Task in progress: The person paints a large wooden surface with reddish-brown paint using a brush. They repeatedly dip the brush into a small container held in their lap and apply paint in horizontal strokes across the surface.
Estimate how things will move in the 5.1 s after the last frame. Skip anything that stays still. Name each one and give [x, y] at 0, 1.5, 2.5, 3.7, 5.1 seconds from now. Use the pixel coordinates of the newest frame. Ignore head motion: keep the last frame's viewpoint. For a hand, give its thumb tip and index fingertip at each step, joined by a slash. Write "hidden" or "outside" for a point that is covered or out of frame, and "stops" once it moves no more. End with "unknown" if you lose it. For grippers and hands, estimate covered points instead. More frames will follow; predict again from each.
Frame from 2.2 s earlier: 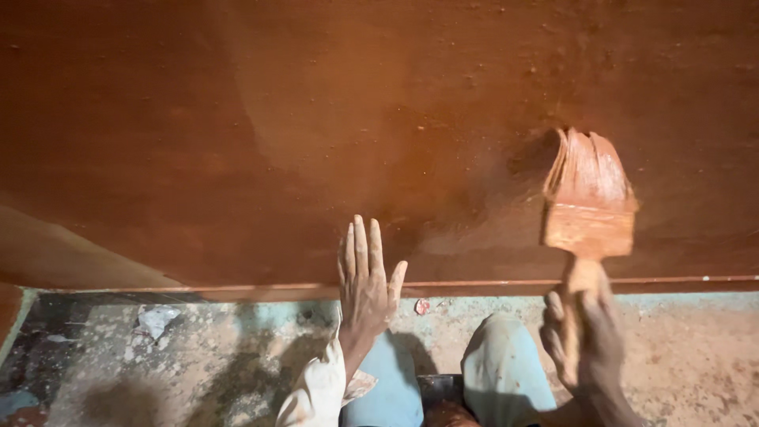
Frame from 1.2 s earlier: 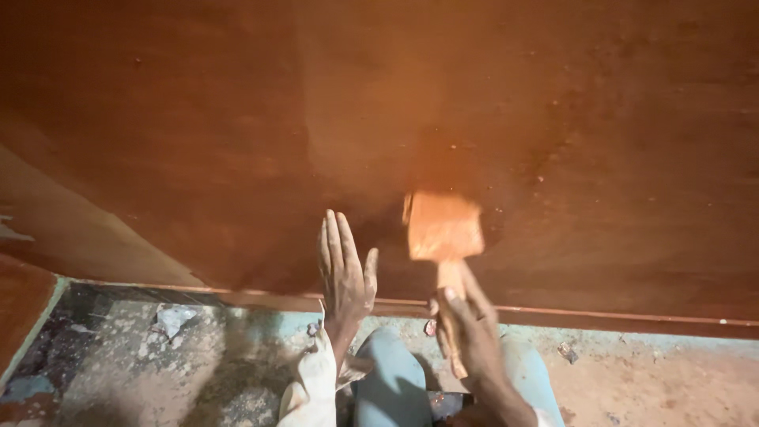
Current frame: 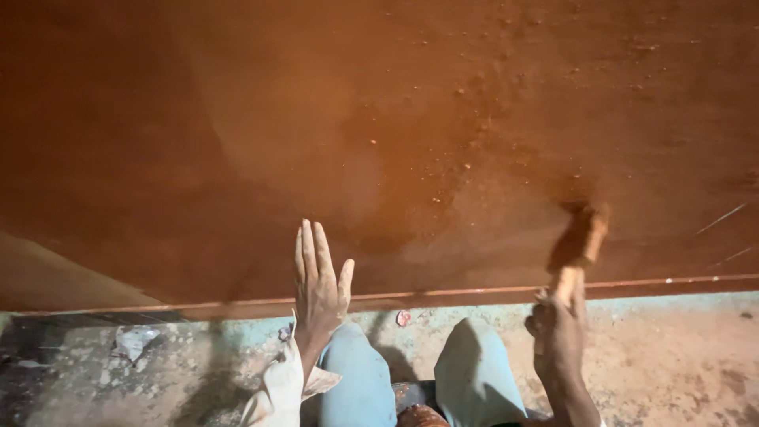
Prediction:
wide wooden-handled paintbrush: [578, 263] [531, 260] [448, 260] [469, 252] [480, 260]
right hand: [542, 299]/[568, 267] [506, 306]/[534, 269] [456, 304]/[439, 275] [453, 320]/[476, 271] [465, 314]/[466, 296]

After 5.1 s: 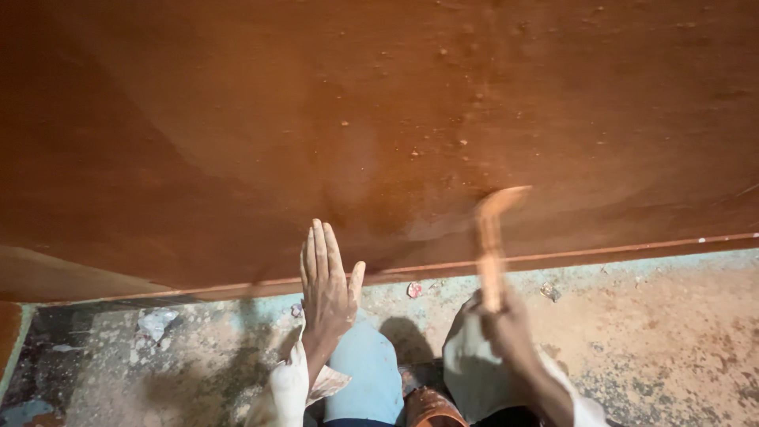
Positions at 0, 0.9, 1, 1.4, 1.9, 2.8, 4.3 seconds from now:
wide wooden-handled paintbrush: [490, 247] [505, 236] [445, 254] [638, 226] [431, 264] [430, 282] [428, 233]
right hand: [474, 305]/[474, 286] [488, 297]/[493, 278] [457, 328]/[462, 282] [582, 263]/[637, 228] [467, 336]/[459, 282] [455, 336]/[437, 309] [435, 293]/[423, 267]

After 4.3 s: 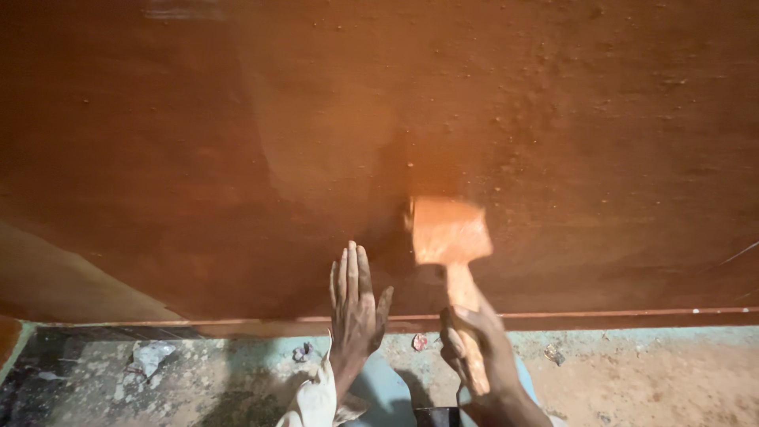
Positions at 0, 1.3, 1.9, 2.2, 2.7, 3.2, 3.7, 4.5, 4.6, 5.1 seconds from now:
wide wooden-handled paintbrush: [457, 261] [568, 278] [584, 295] [535, 276] [615, 277] [477, 286] [626, 284] [605, 284] [608, 286] [486, 302]
left hand: [391, 287]/[359, 248] [382, 287]/[348, 249] [400, 297]/[370, 259] stops
right hand: [462, 313]/[450, 291] [531, 322]/[564, 295] [549, 328]/[587, 310] [521, 328]/[543, 288] [573, 321]/[611, 296] [494, 358]/[489, 303] [594, 314]/[606, 291] [571, 323]/[602, 294] [575, 322]/[607, 292] [504, 356]/[494, 309]

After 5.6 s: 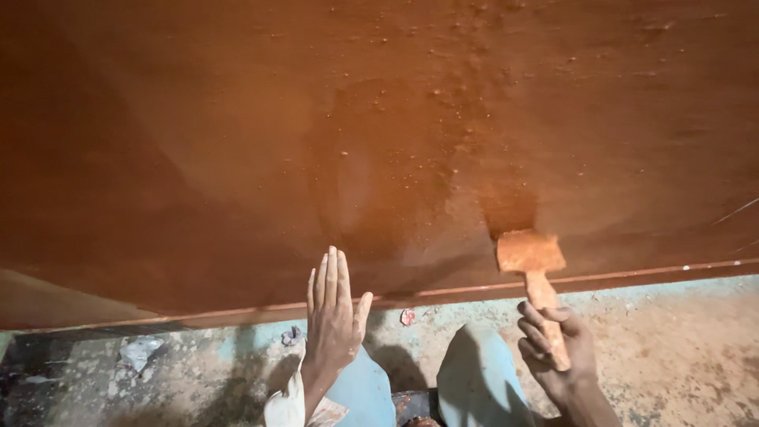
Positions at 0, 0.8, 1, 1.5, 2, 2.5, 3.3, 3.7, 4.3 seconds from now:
wide wooden-handled paintbrush: [534, 273] [556, 265] [441, 291] [583, 270] [451, 289] [424, 296] [423, 286] [526, 275] [438, 295]
left hand: [368, 293]/[339, 253] [368, 295]/[337, 254] [369, 291]/[335, 252] [392, 317]/[380, 286] [433, 411]/[445, 405] [439, 414]/[448, 407] [395, 277]/[359, 239] [376, 278]/[342, 242] [378, 281]/[345, 241]
right hand: [550, 313]/[536, 307] [523, 320]/[543, 289] [460, 365]/[458, 316] [545, 321]/[580, 283] [459, 371]/[460, 311] [447, 378]/[443, 314] [443, 359]/[441, 295] [503, 328]/[531, 279] [440, 366]/[442, 298]

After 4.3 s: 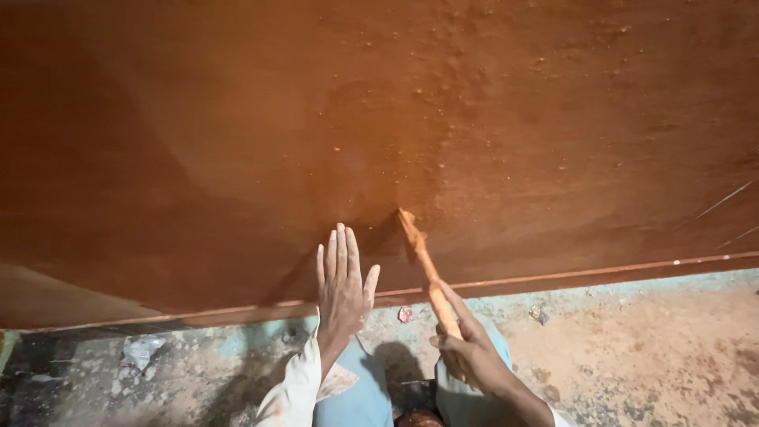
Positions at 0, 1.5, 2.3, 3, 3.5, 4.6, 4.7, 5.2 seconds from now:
wide wooden-handled paintbrush: [433, 280] [449, 262] [410, 257] [399, 211] [384, 285] [499, 260] [552, 260] [450, 293]
left hand: [377, 267]/[347, 230] [391, 272]/[366, 232] [372, 259]/[350, 222] [338, 243]/[308, 214] [326, 249]/[297, 216] [363, 263]/[338, 228] stops
right hand: [434, 344]/[437, 283] [442, 314]/[453, 267] [402, 311]/[418, 263] [395, 295]/[406, 233] [401, 332]/[402, 298] [493, 291]/[486, 294] [534, 283]/[528, 285] [451, 327]/[447, 329]

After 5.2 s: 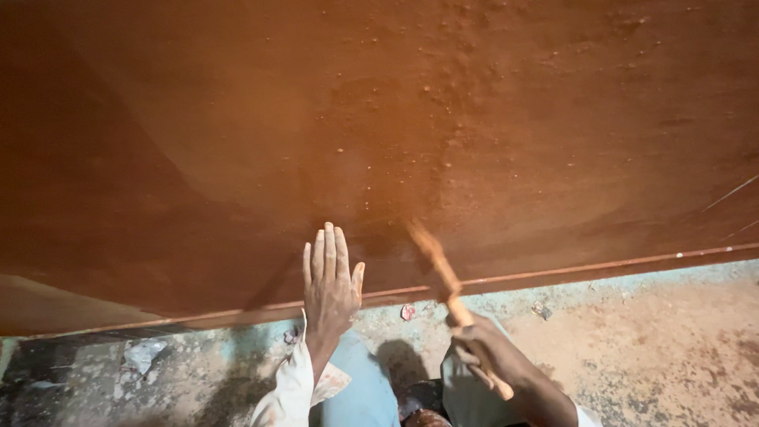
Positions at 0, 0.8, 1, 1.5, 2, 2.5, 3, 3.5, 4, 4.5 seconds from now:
wide wooden-handled paintbrush: [452, 293] [483, 280] [444, 295] [566, 272] [528, 272] [422, 304] [550, 276] [441, 300] [424, 292] [578, 253]
right hand: [454, 328]/[449, 329] [483, 302]/[475, 306] [449, 328]/[444, 328] [543, 282]/[539, 288] [533, 281]/[507, 277] [424, 334]/[418, 319] [539, 280]/[525, 279] [433, 322]/[435, 323] [432, 349]/[440, 309] [530, 293]/[570, 264]

